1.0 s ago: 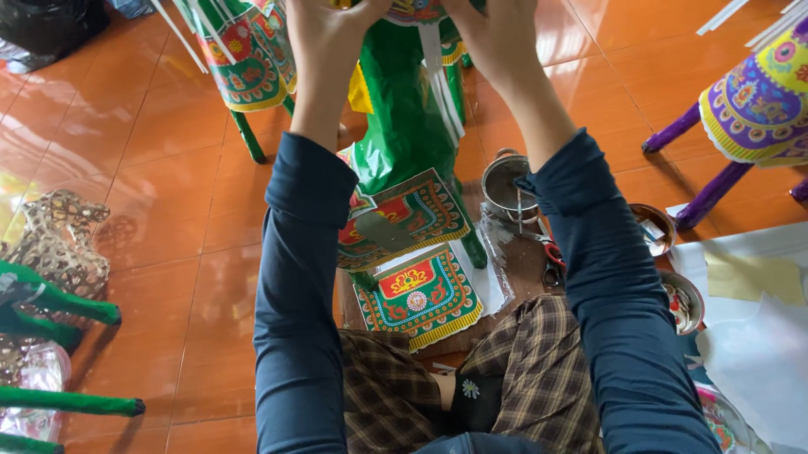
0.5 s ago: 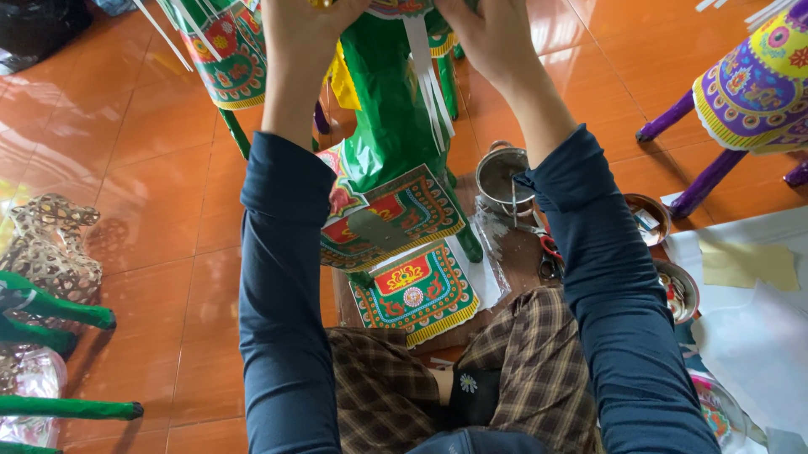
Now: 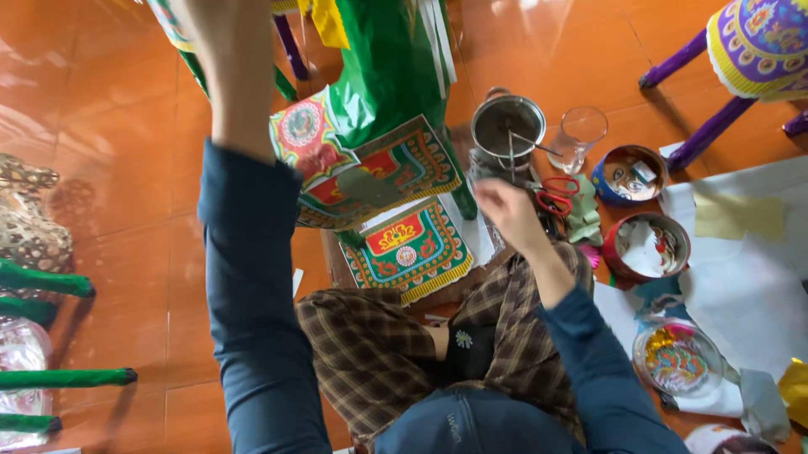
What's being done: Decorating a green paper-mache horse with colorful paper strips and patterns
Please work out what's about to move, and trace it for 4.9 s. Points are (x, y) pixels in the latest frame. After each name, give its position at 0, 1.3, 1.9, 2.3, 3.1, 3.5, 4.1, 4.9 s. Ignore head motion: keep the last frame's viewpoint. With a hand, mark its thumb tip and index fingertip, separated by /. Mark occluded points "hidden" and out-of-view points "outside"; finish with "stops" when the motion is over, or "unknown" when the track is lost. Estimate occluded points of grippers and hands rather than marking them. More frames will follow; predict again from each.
notched white paper cutout with a colorful printed side: hidden hidden hidden hidden outside (533, 346) (457, 317) (457, 315)
notched white paper cutout stack: (615, 310) (626, 326) (633, 338) (637, 335) (645, 437) stops
thin green paper strip: hidden hidden hidden hidden (637, 324) (637, 324) (615, 318) (650, 319)
left hand: outside (393, 300)/(389, 291) (400, 299)/(396, 291) (398, 302)/(395, 292) (398, 297)/(395, 286) (485, 381)/(497, 338) (439, 330)/(443, 321) (439, 328)/(443, 319)
right hand: (473, 198)/(468, 190) (600, 352)/(616, 346) (609, 345)/(606, 347) (624, 355)/(627, 359) (611, 419)/(637, 439) (511, 350)/(510, 353) (606, 346)/(623, 349) (692, 323)/(689, 325)

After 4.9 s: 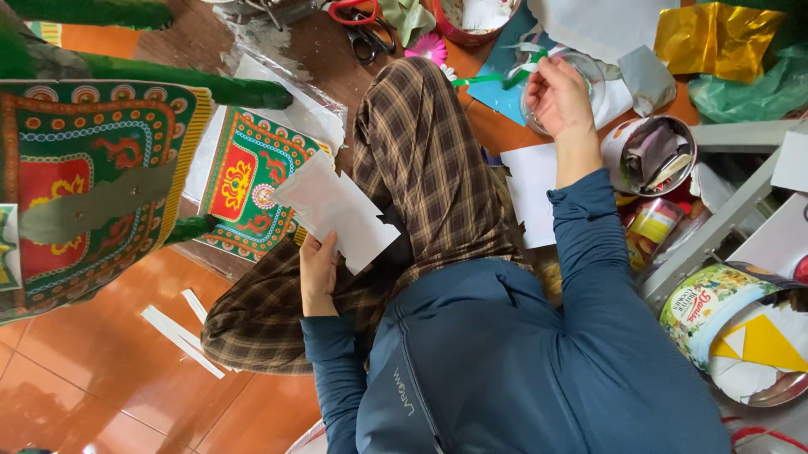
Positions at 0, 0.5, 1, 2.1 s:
notched white paper cutout with a colorful printed side: (336, 212) (316, 196) (281, 207) (281, 207)
thin green paper strip: (508, 78) (510, 47) (370, 140) (309, 203)
left hand: (331, 233)/(331, 218) (316, 216)/(310, 203) (394, 200)/(363, 166) (298, 217)/(307, 215)
right hand: (544, 58)/(542, 62) (536, 46)/(537, 40) (376, 156)/(376, 152) (327, 209)/(299, 201)

